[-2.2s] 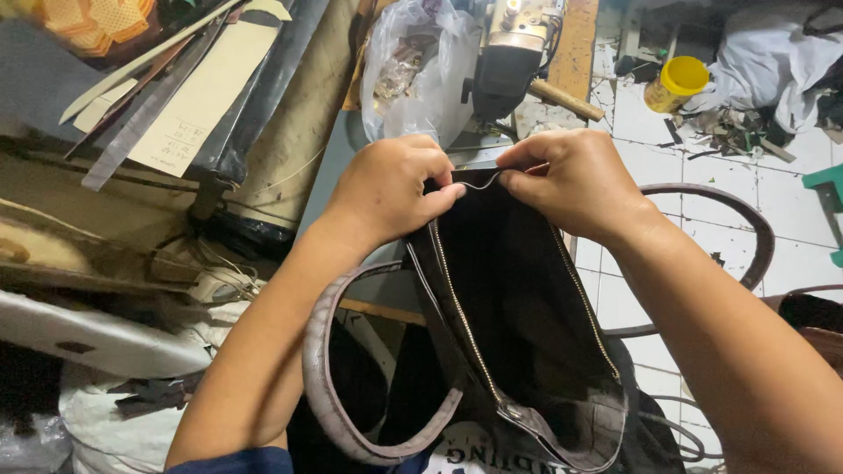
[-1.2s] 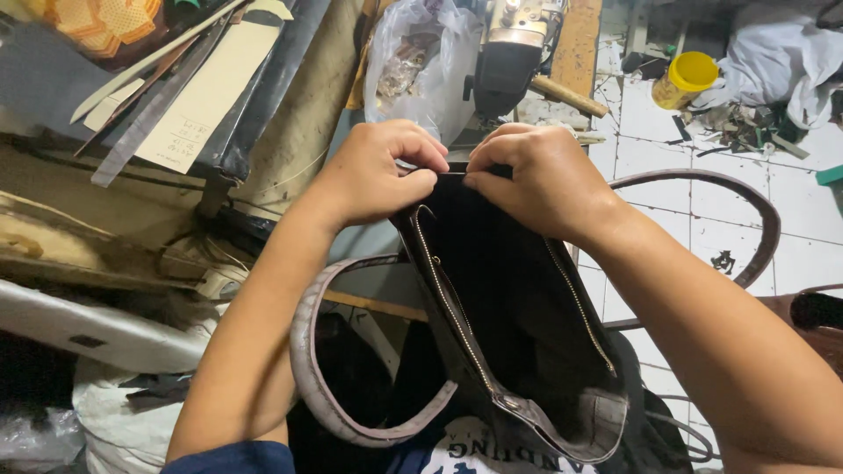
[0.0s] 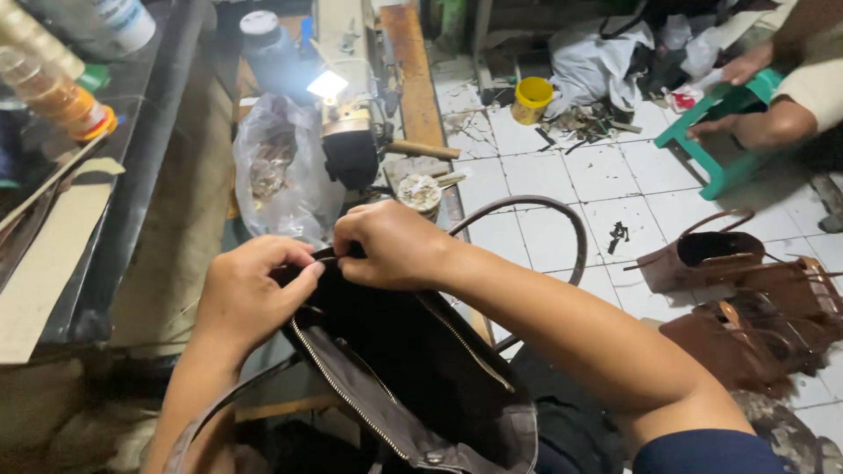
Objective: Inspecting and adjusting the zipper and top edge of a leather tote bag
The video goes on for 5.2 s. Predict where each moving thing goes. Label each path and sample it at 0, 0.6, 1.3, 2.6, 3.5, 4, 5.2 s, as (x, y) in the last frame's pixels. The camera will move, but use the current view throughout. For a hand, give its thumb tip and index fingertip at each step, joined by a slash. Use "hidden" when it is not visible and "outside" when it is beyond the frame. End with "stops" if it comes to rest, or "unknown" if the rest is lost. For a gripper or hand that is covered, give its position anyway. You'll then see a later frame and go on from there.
dark brown leather tote bag: (408, 369) (402, 367) (396, 347) (396, 367) (402, 362) (403, 364) (412, 359)
left hand: (316, 269)/(310, 267) (321, 245)/(323, 239) (330, 270)/(327, 267) (318, 261)/(311, 263) (299, 252)/(311, 241) (301, 244)/(310, 232) (341, 255)/(337, 246)
right hand: (339, 266)/(342, 255) (343, 244)/(340, 246) (351, 243)/(353, 240) (363, 232)/(357, 232) (360, 231)/(343, 228) (491, 449)/(484, 448) (414, 236)/(427, 236)

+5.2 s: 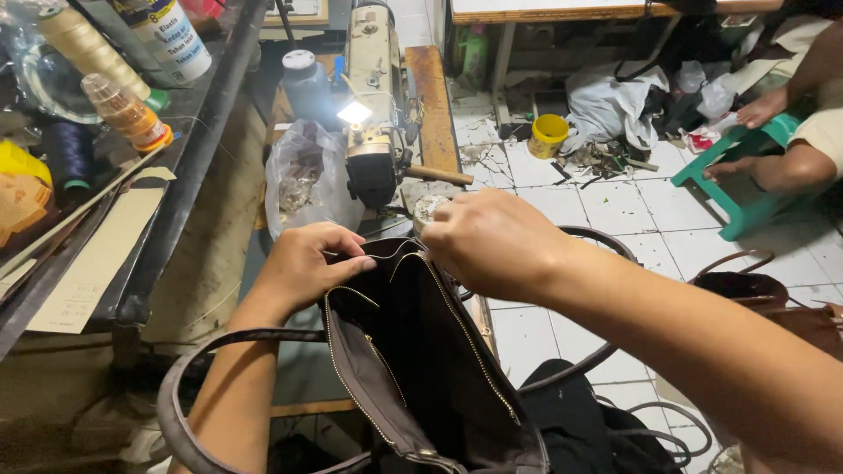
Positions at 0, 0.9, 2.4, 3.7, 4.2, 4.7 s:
left hand: (364, 263)/(361, 255) (372, 263)/(362, 261) (349, 242)/(362, 251) (341, 259)/(356, 250) (345, 276)/(355, 263) (355, 269)/(357, 262)
right hand: (433, 246)/(445, 247) (395, 234)/(386, 231) (391, 259)/(390, 250) (371, 287)/(368, 284) (373, 273)/(379, 265) (394, 264)/(395, 257)

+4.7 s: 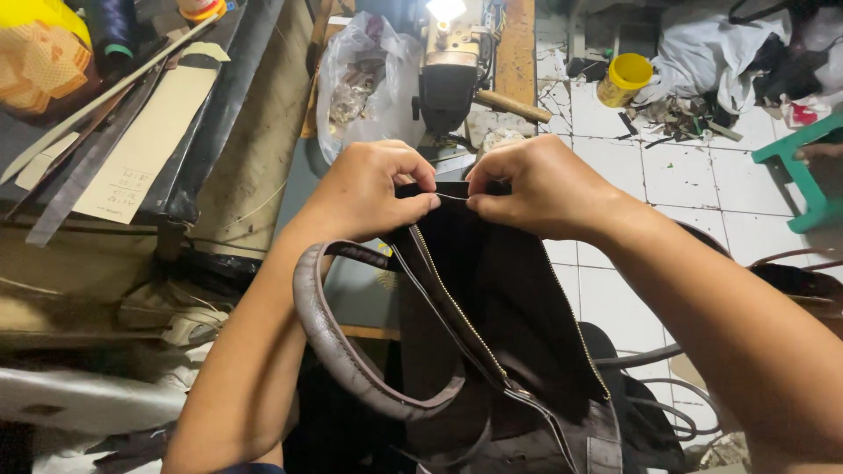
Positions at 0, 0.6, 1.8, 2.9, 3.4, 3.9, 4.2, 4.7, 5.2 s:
left hand: (427, 200)/(430, 193) (429, 201)/(427, 198) (438, 193)/(428, 192) (444, 184)/(433, 184) (407, 205)/(410, 157) (395, 206)/(403, 168) (398, 209)/(407, 172) (426, 177)/(427, 170) (451, 186)/(452, 172)
right hand: (472, 202)/(474, 194) (469, 195)/(481, 192) (465, 191)/(478, 190) (479, 190)/(472, 178) (456, 179)/(460, 179) (447, 181)/(450, 179) (447, 172)/(454, 176) (513, 133)/(512, 135) (504, 204)/(498, 184)

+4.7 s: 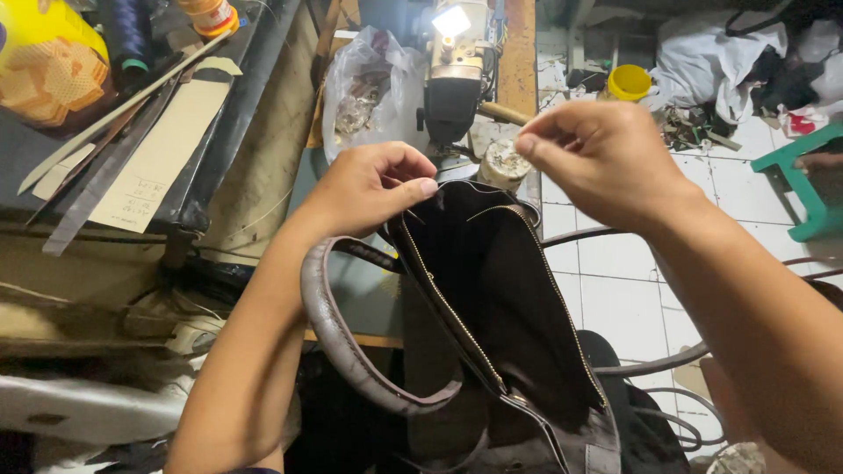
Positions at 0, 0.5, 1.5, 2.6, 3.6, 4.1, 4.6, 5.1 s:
left hand: (433, 186)/(433, 180) (457, 195)/(458, 182) (440, 171)/(450, 167) (454, 202)/(461, 185) (459, 200)/(458, 188) stops
right hand: (519, 144)/(517, 146) (509, 213)/(502, 193) (493, 213)/(488, 187) (501, 213)/(492, 194) (489, 214)/(485, 195) (500, 233)/(494, 224) (496, 215)/(493, 192) (492, 205)/(489, 191)

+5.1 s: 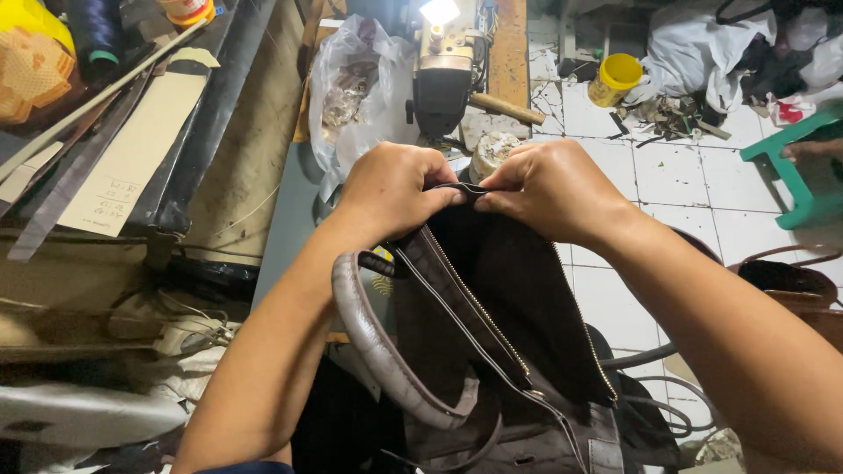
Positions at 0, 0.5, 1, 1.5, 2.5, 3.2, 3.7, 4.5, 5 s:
left hand: (453, 198)/(451, 183) (454, 202)/(451, 189) (438, 197)/(445, 166) (397, 221)/(400, 185) (410, 220)/(411, 196) (443, 210)/(430, 189) (439, 206)/(429, 188) (456, 198)/(465, 173) (459, 206)/(460, 186)
right hand: (485, 201)/(482, 188) (491, 201)/(487, 191) (492, 209)/(486, 193) (447, 196)/(447, 190) (476, 225)/(468, 178) (499, 184)/(489, 192) (467, 183)/(489, 194) (484, 178)/(484, 183) (478, 175)/(472, 179)

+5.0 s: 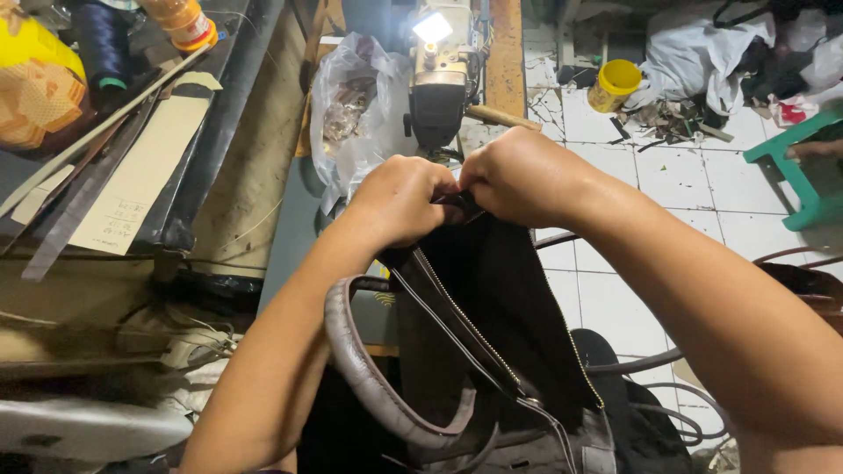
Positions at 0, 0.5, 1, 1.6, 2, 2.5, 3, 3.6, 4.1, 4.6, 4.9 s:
left hand: (456, 217)/(457, 198) (465, 200)/(474, 189) (489, 189)/(481, 192) (483, 183)/(472, 185) (480, 186)/(470, 188) (477, 182)/(474, 185) (471, 212)/(470, 193) (468, 208)/(467, 196) (449, 220)/(455, 194) (432, 196)/(443, 191) (432, 201)/(443, 193)
right hand: (473, 187)/(468, 190) (509, 228)/(500, 196) (499, 210)/(490, 195) (496, 206)/(495, 199) (495, 207)/(494, 199) (492, 205)/(491, 200) (490, 208)/(492, 199) (489, 209)/(492, 201) (496, 209)/(488, 198) (470, 218)/(481, 203) (468, 214)/(473, 206)

